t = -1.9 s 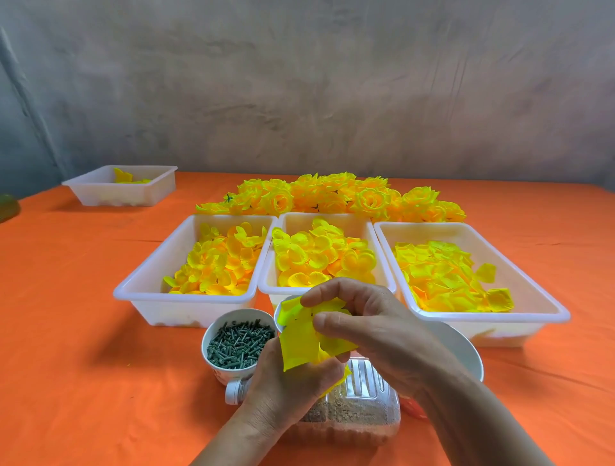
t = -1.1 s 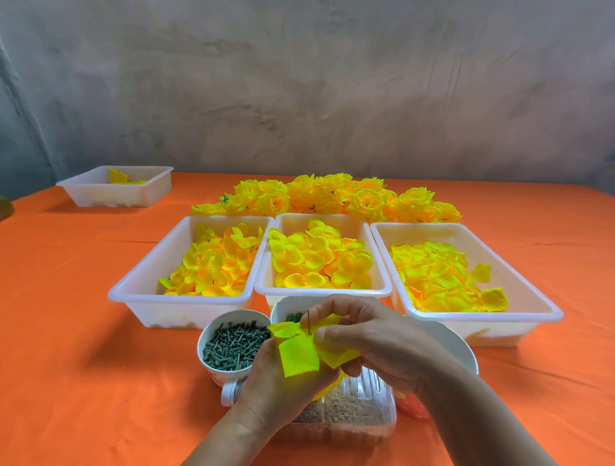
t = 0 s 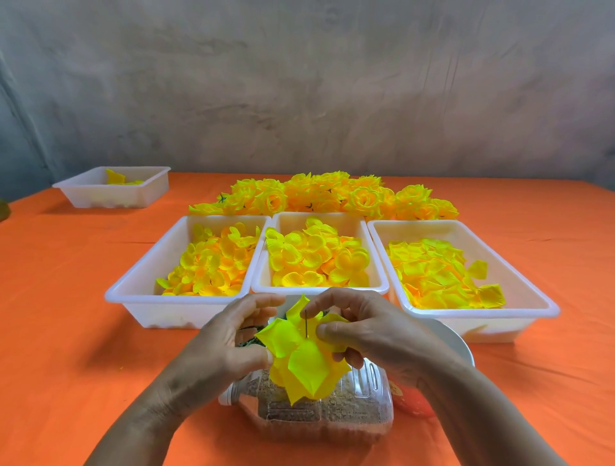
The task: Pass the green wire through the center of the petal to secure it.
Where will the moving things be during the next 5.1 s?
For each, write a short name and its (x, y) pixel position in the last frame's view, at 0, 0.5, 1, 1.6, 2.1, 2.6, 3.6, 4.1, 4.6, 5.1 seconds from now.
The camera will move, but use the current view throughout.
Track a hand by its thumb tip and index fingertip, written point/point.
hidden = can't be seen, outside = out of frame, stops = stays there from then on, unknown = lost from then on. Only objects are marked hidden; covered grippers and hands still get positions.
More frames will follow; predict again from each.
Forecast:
yellow four-lobed petal layer: hidden hidden hidden hidden hidden hidden hidden (415, 232) (418, 248) (393, 235)
left hand: (271, 365)/(292, 305) (295, 334)/(308, 303) (317, 350)/(313, 328) (316, 321)/(313, 304) (344, 369)/(339, 360) (338, 359)/(336, 357) (336, 357)/(334, 353) stops
right hand: (318, 330)/(302, 321) (321, 316)/(307, 325) (323, 341)/(310, 338) (351, 297)/(341, 297) (373, 284)/(363, 288) (402, 267)/(396, 272) (414, 254)/(413, 259) (416, 239)/(423, 247) (422, 249)/(438, 246) (391, 242)/(398, 219)

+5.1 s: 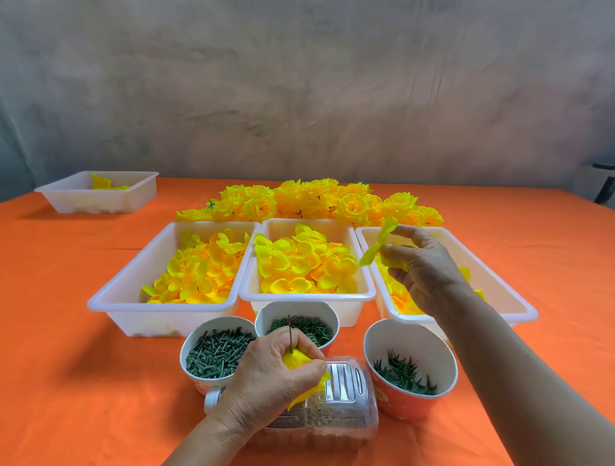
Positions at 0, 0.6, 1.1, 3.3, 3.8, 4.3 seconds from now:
yellow four-lobed petal layer: (380, 242) (315, 293) (314, 297) hidden (286, 309) (284, 308)
left hand: (324, 363)/(320, 359) (326, 363)/(323, 359) (325, 360)/(319, 360) (317, 363)/(308, 341) unknown
right hand: (378, 249)/(384, 227) (317, 291)/(319, 269) (317, 296)/(323, 269) unknown

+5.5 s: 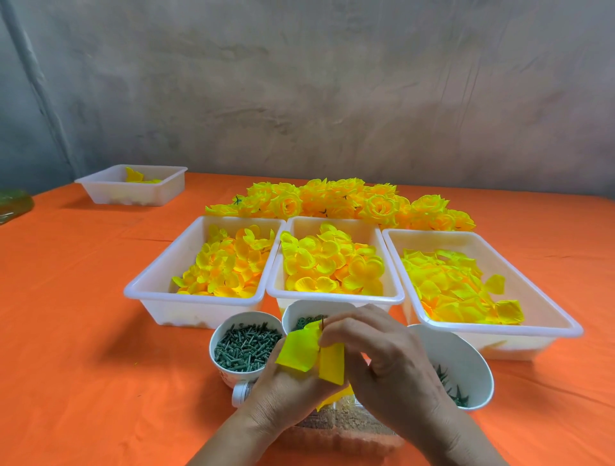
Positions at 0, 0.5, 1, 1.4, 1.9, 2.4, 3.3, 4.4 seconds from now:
yellow fabric rose: hidden (325, 398) (323, 383) (323, 383) (331, 381) (329, 375) stops
yellow four-lobed petal layer: (317, 350) (321, 347) (322, 356) (325, 356) (328, 361) stops
right hand: (345, 335)/(322, 337) (343, 358)/(326, 351) (345, 371)/(321, 358) (382, 370)/(340, 344) (373, 367)/(351, 370) (393, 344)/(370, 331) (411, 355)/(423, 360) (424, 350)/(423, 355)

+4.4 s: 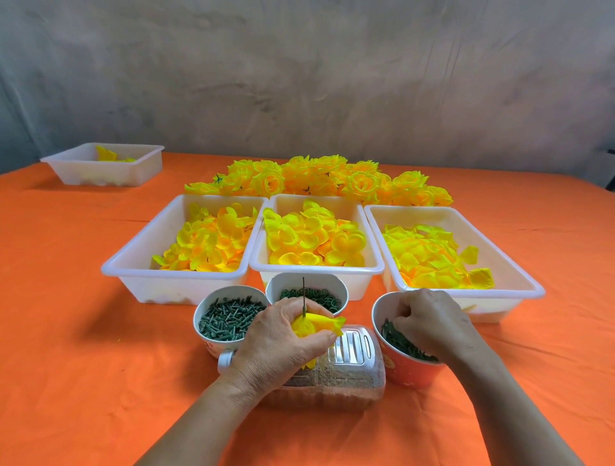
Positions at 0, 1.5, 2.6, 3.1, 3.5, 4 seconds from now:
green plastic calyx: hidden (305, 288) (301, 315) (301, 316) (303, 319) (307, 321)
left hand: (337, 334)/(332, 314) (329, 336)/(323, 327) (330, 336)/(318, 302) (329, 337)/(314, 305) (327, 347)/(321, 305) (299, 316)/(316, 292)
right hand: (401, 315)/(401, 319) (308, 292)/(307, 288) (302, 310)/(296, 307) (302, 316)/(295, 310) (302, 316)/(296, 312) (312, 308)/(298, 308)

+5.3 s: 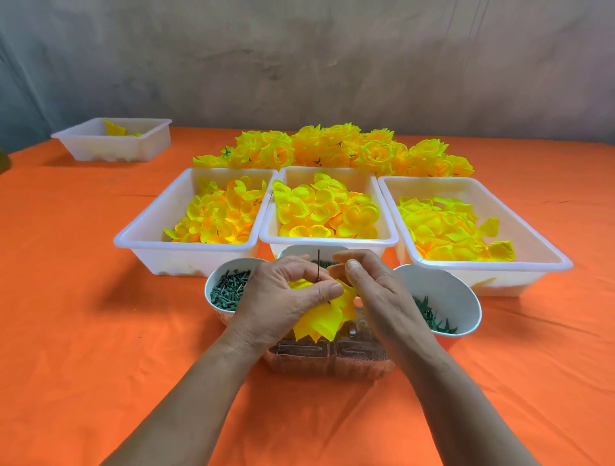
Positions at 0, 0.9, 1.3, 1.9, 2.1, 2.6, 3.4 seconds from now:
yellow fabric rose: (320, 311) (319, 315) (312, 307) (308, 309) (308, 309) (308, 304) (339, 213)
left hand: (348, 289)/(339, 282) (343, 289)/(337, 277) (281, 245)/(308, 249) (289, 248)/(315, 259) (289, 248)/(316, 262) (282, 241)/(311, 258) (286, 237)/(307, 246)
right hand: (348, 259)/(330, 255) (338, 260)/(322, 267) (307, 291)/(304, 282) (305, 287)/(305, 283) (303, 288)/(305, 282) (307, 279)/(307, 280) (354, 216)/(348, 216)

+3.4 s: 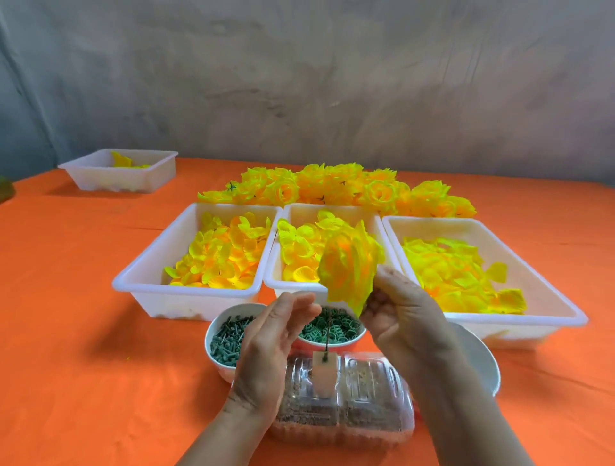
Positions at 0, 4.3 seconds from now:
left hand: (296, 291)/(317, 297) (316, 240)/(314, 242)
right hand: (366, 269)/(359, 267) (348, 294)/(348, 291)

